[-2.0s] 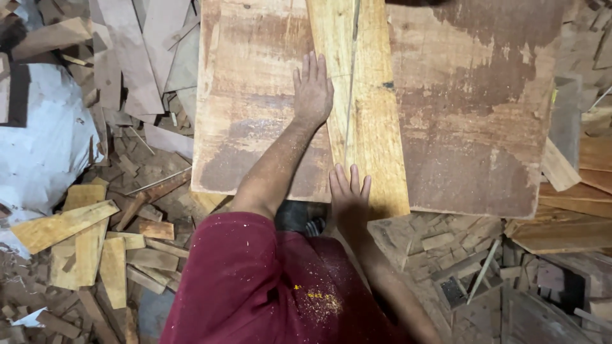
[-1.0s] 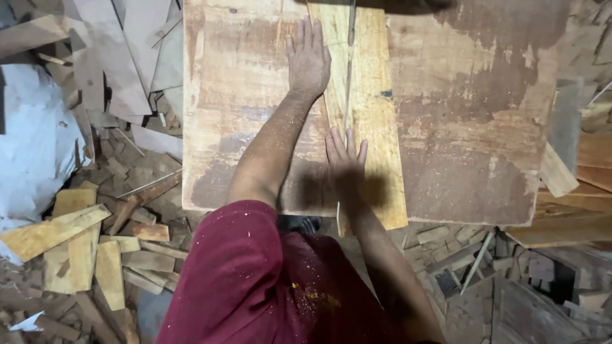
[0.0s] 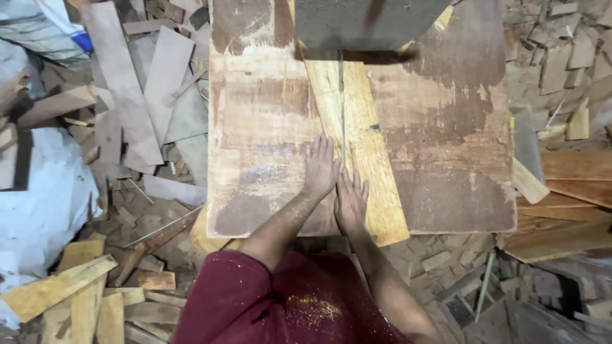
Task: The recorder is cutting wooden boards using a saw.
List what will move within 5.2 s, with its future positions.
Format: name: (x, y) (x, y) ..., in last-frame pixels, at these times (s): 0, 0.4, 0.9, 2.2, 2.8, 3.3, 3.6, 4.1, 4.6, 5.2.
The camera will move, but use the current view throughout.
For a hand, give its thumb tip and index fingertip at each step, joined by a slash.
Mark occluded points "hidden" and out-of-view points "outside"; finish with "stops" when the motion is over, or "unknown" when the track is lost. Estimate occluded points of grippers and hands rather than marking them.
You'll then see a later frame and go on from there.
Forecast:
pale yellow tapered board: (325, 88) (324, 98) (298, 151) (357, 198) (425, 132) (449, 103) (444, 90) (431, 74) (427, 66) (426, 51)
golden tapered board with a dark knot: (371, 164) (370, 164) (366, 168) (473, 241) (452, 221) (475, 211) stops
left hand: (340, 158)/(328, 137) (338, 151)/(326, 129) (281, 219)/(282, 214) (219, 291)/(213, 257) (277, 148)/(272, 129) (310, 130)/(304, 102) (311, 123)/(306, 96) (310, 119)/(304, 93) (309, 113)/(305, 87) (309, 99)/(304, 73)
right hand: (340, 193)/(340, 171) (339, 186)/(337, 163) (385, 218)/(396, 208) (488, 323)/(485, 319) (388, 259)/(385, 258) (374, 146)/(384, 104) (372, 136)/(378, 102) (368, 130)/(378, 98) (370, 129)/(376, 94) (367, 113)/(377, 82)

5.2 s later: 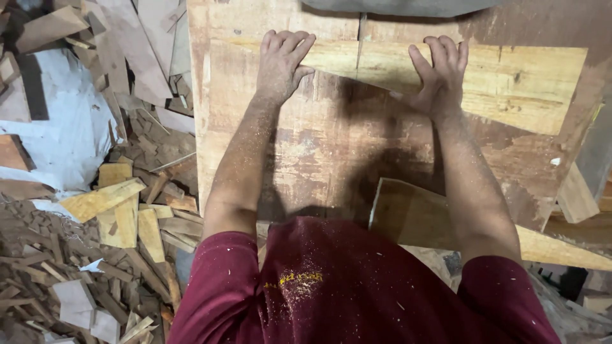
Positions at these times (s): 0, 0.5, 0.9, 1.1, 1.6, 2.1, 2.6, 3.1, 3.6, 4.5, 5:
pale yellow tapered board: (473, 81) (478, 70) (413, 200) (340, 222) (75, 290) (81, 261) (85, 243) (88, 230) stops
golden tapered board with a dark knot: (497, 234) (497, 234) (497, 234) (471, 220) (417, 191) (475, 212) (466, 224) (502, 112) (458, 154) (465, 128) (465, 119)
small pale pointed wood offcut: hidden (312, 49) (283, 150) (283, 150) (283, 150) (283, 150) (292, 159) stops
left hand: (316, 72)/(312, 34) (314, 74)/(311, 35) (329, 217)/(328, 209) (289, 232)/(300, 219) outside/(86, 338) (269, 183)/(254, 157) (263, 174)/(259, 157) (360, 271)/(371, 244) (323, 140)/(309, 102) (334, 120)/(319, 83) (332, 112)/(317, 76)
right hand: (391, 93)/(413, 52) (393, 83)/(419, 36) (362, 221)/(367, 177) (323, 249)/(313, 219) (392, 216)/(411, 195) (439, 229)/(473, 219) (498, 242)/(488, 238) (575, 211)/(565, 200) (406, 111)/(416, 94) (390, 137)/(417, 95) (391, 125)/(415, 86)

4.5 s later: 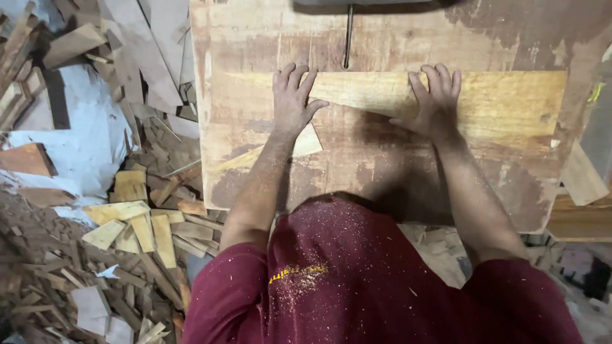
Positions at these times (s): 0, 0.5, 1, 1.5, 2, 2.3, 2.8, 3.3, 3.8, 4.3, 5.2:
golden tapered board with a dark knot: (459, 103) (459, 95) (459, 87) (463, 80) (463, 73) (464, 67) (471, 57) (439, 163) (231, 261) (52, 335) (107, 215)
small pale pointed wood offcut: (292, 146) (292, 146) (292, 146) (292, 146) (292, 146) (292, 146) (292, 146) (262, 165) (220, 237) outside hidden
small yellow pointed wood offcut: hidden hidden hidden hidden hidden hidden (319, 38) (273, 153) (215, 232) outside hidden
left hand: (329, 105)/(313, 69) (328, 98)/(311, 63) (329, 91)/(312, 54) (330, 84)/(313, 46) (329, 77)/(313, 39) (331, 72)/(314, 34) (332, 60)/(314, 18) (272, 184)/(255, 146) (222, 250)/(205, 238) outside (208, 266)/(214, 260)
right hand: (387, 121)/(411, 77) (388, 110)/(409, 69) (385, 107)/(411, 63) (387, 101)/(413, 56) (390, 95)/(412, 49) (393, 87)/(414, 43) (395, 72)/(421, 24) (391, 177)/(411, 137) (243, 266)/(220, 241) (126, 322)/(108, 304) (183, 210)/(191, 199)

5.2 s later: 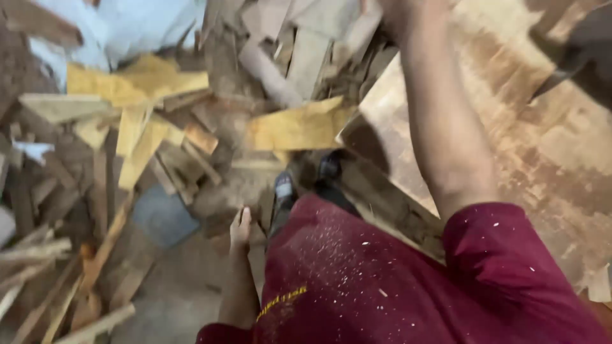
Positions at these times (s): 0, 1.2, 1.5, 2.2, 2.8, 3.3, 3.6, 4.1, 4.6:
long rectangular golden plank: (296, 127) (267, 195) (344, 243) (384, 247) (388, 209) (390, 207) (391, 205) (394, 202) (396, 198)
left hand: (246, 209)/(246, 207) (234, 206)/(252, 197) (266, 223)/(282, 211) (405, 233)/(404, 205) (438, 170)/(442, 132) (444, 162)/(446, 125) (447, 162)/(449, 124) (449, 157)/(453, 121) (453, 152)/(456, 115)
right hand: (295, 138)/(296, 132) (278, 237)/(285, 238) outside outside (345, 330)/(361, 316) (355, 329)/(367, 313) (358, 326)/(370, 311) (363, 324)/(374, 309) (365, 319)/(377, 304)

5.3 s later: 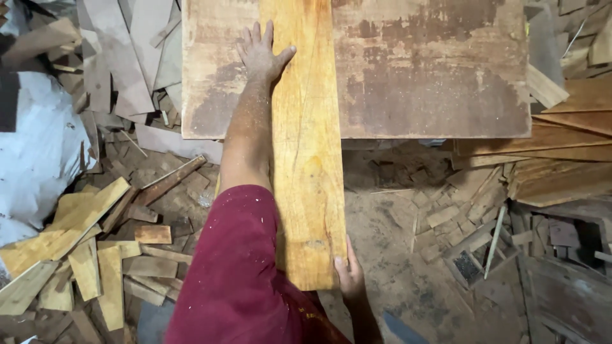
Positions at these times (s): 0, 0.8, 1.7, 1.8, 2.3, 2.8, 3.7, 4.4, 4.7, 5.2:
long rectangular golden plank: (306, 132) (310, 130) (313, 153) (313, 153) (312, 139) (314, 135) (329, 148) (333, 132) (333, 137) (339, 175)
left hand: (294, 51)/(268, 21) (297, 48)/(271, 20) (301, 73)/(274, 44) (302, 72)/(275, 43) (300, 60)/(273, 30) (300, 56)/(273, 27) (307, 97)/(284, 71) (309, 83)/(284, 59) (306, 86)/(284, 62) (315, 124)/(295, 98)
right hand: (338, 258)/(346, 237) (348, 252)/(355, 233) (353, 277)/(359, 257) (353, 276)/(359, 256) (351, 264)/(356, 244) (353, 256)/(359, 235) (385, 267)/(389, 246) (394, 247)/(395, 227) (393, 252)/(396, 230) (391, 292)/(394, 271)

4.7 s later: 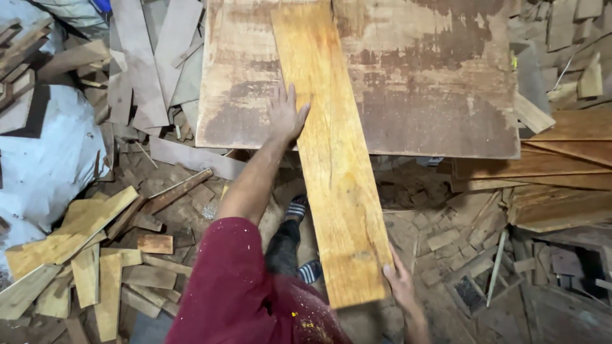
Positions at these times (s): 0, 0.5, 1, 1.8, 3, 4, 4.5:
long rectangular golden plank: (331, 152) (336, 188) (323, 176) (332, 163) (331, 137) (335, 117) (335, 102)
left hand: (308, 105)/(289, 84) (315, 139)/(297, 115) (285, 125)/(271, 105) (304, 118)/(291, 95) (304, 95)/(291, 73) (308, 78)/(293, 57) (308, 63)/(293, 42)
right hand: (386, 265)/(389, 244) (383, 307)/(387, 286) (378, 283)/(382, 262) (383, 280)/(387, 259) (381, 253)/(383, 234) (389, 230)/(392, 213) (389, 213)/(393, 197)

